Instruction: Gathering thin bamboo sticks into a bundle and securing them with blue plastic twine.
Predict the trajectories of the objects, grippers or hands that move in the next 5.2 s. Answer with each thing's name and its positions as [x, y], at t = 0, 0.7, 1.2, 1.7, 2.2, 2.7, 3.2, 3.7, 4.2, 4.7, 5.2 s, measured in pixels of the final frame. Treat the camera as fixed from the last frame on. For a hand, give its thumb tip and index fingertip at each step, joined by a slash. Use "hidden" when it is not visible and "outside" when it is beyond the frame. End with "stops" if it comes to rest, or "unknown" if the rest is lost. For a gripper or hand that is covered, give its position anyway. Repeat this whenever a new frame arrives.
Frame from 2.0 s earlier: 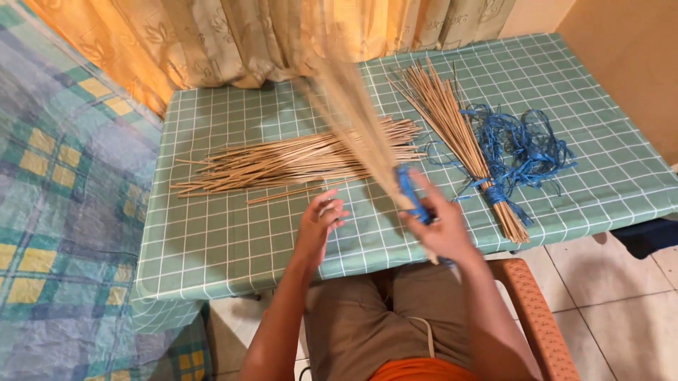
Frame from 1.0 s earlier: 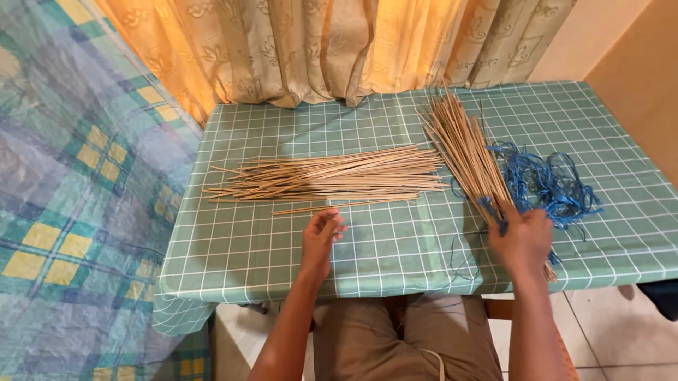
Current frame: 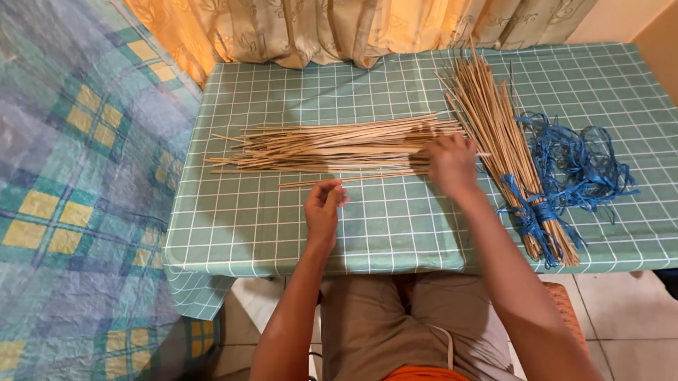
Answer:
small bunch of untied bamboo sticks: [355, 169] [352, 194] [324, 207] [311, 211] [296, 217] [287, 224] [291, 224] [277, 224] [277, 219] [276, 220] [289, 225]
left hand: [339, 188]/[339, 183] [353, 188]/[357, 170] [319, 182]/[348, 191] [329, 182]/[353, 195] [326, 182]/[351, 195] [332, 186]/[351, 202] [336, 186]/[355, 203] [339, 186]/[356, 203] [351, 188]/[365, 202] [351, 189]/[367, 198] [344, 191]/[365, 207]
right hand: [433, 162]/[426, 155] [428, 188]/[425, 192] [440, 188]/[476, 156] [415, 202]/[440, 167] [410, 202]/[452, 171] [395, 210]/[428, 172] [389, 220]/[409, 181] [423, 211]/[417, 176] [444, 195]/[446, 194] [450, 190]/[451, 192] [422, 197]/[425, 187]

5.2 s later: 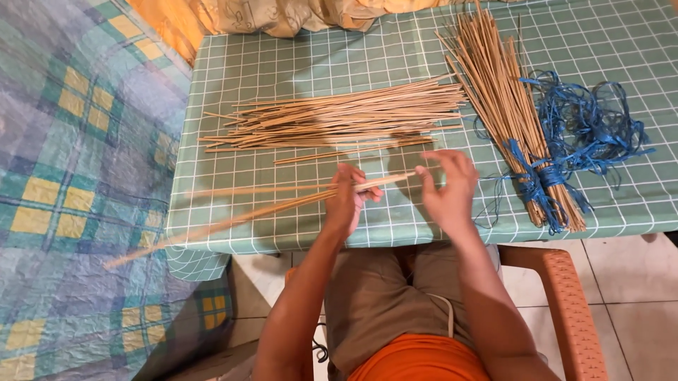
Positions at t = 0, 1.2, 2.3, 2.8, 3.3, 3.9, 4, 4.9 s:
small bunch of untied bamboo sticks: [284, 203] [268, 207] [271, 201] [269, 203] [265, 203] [259, 208] stops
right hand: [419, 168]/[422, 158] [415, 146]/[417, 140] [419, 164]/[441, 135] [387, 205]/[384, 162] [392, 180]/[389, 172] [390, 184]/[394, 181] [388, 184]/[395, 179] [394, 184]/[401, 184]

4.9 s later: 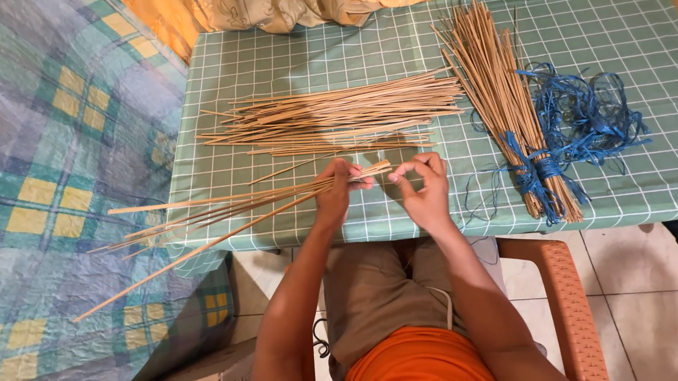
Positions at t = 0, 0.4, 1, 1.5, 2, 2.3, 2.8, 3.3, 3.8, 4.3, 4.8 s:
small bunch of untied bamboo sticks: [254, 201] [249, 203] [248, 212] [245, 215] [250, 215] [266, 198] [265, 195] [260, 189] [262, 190] [269, 185] [265, 191]
left hand: [338, 160]/[357, 175] [351, 163]/[368, 169] [361, 164]/[376, 170] [362, 166]/[376, 173] [355, 164]/[375, 178] [336, 159]/[364, 174] [334, 158]/[362, 168] [331, 158]/[352, 155] [333, 157]/[355, 159] [343, 159]/[361, 155] [328, 159]/[346, 164]
right hand: [391, 176]/[399, 177] [383, 185]/[389, 180] [381, 194]/[383, 180] [374, 185]/[384, 181] [381, 181]/[386, 182] [400, 171]/[405, 171] [396, 170]/[399, 170] [404, 148]/[405, 147] [438, 140]/[430, 131] [449, 161]/[433, 155] [396, 163]/[412, 150]

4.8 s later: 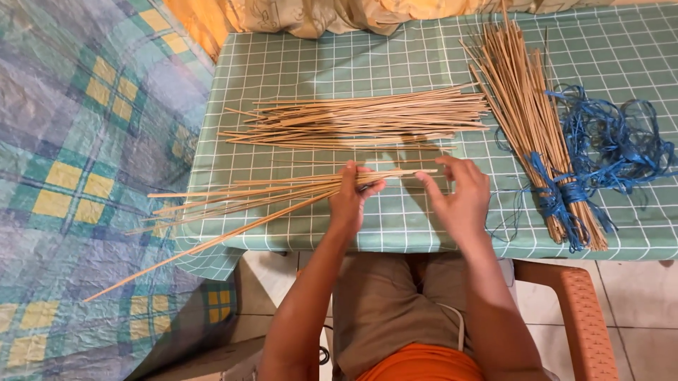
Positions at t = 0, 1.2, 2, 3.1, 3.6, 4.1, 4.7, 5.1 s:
small bunch of untied bamboo sticks: [284, 193] [268, 206] [294, 184] [291, 199] [283, 208] stops
left hand: [349, 166]/[366, 172] [345, 165]/[365, 173] [378, 177]/[383, 161] [358, 166]/[375, 179] [348, 165]/[364, 173] stops
right hand: [418, 176]/[436, 164] [424, 185]/[426, 176] [461, 173]/[456, 173] [434, 175]/[443, 162] [404, 202]/[448, 153] [394, 208]/[429, 157] [408, 205]/[433, 153] [400, 207]/[423, 154]

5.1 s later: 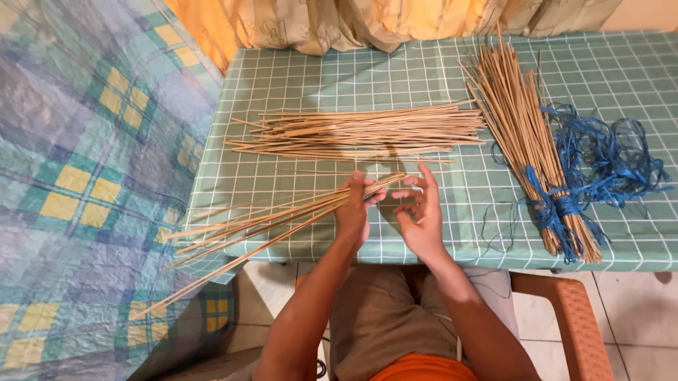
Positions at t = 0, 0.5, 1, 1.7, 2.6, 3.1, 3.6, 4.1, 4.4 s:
small bunch of untied bamboo sticks: [284, 214] [286, 205] [289, 200] [296, 200] [286, 201] [283, 202] [285, 203] [290, 198] [297, 196]
left hand: [354, 174]/[370, 183] [362, 176]/[365, 167] [365, 178]/[369, 170] [371, 177]/[375, 188] [365, 172]/[368, 184] [361, 173]/[367, 182] [365, 176]/[372, 165] [374, 176]/[376, 161] [373, 179]/[386, 180]
right hand: [401, 214]/[423, 163] [425, 175]/[431, 169] [459, 175]/[458, 174] [425, 182]/[439, 167] [425, 161]/[424, 159] [428, 156]/[428, 155] [466, 163]/[459, 161] [439, 181]/[430, 183] [419, 187]/[413, 185]

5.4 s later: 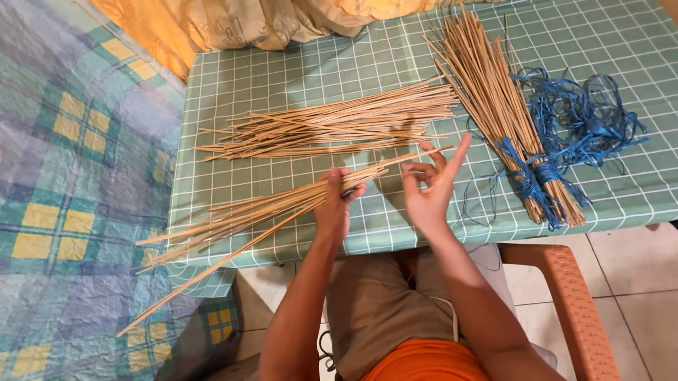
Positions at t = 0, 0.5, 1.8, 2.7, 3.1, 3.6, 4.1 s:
left hand: [332, 172]/[341, 173] [336, 172]/[341, 176] [320, 171]/[342, 180] [340, 177]/[340, 159] [336, 175]/[331, 157] [341, 174]/[347, 163] [341, 172]/[351, 159]
right hand: [406, 173]/[471, 138] [402, 177]/[420, 140] [381, 181]/[374, 169] [377, 177]/[379, 176] [393, 141]/[394, 133] [400, 146]/[399, 142] [406, 151]/[399, 154]

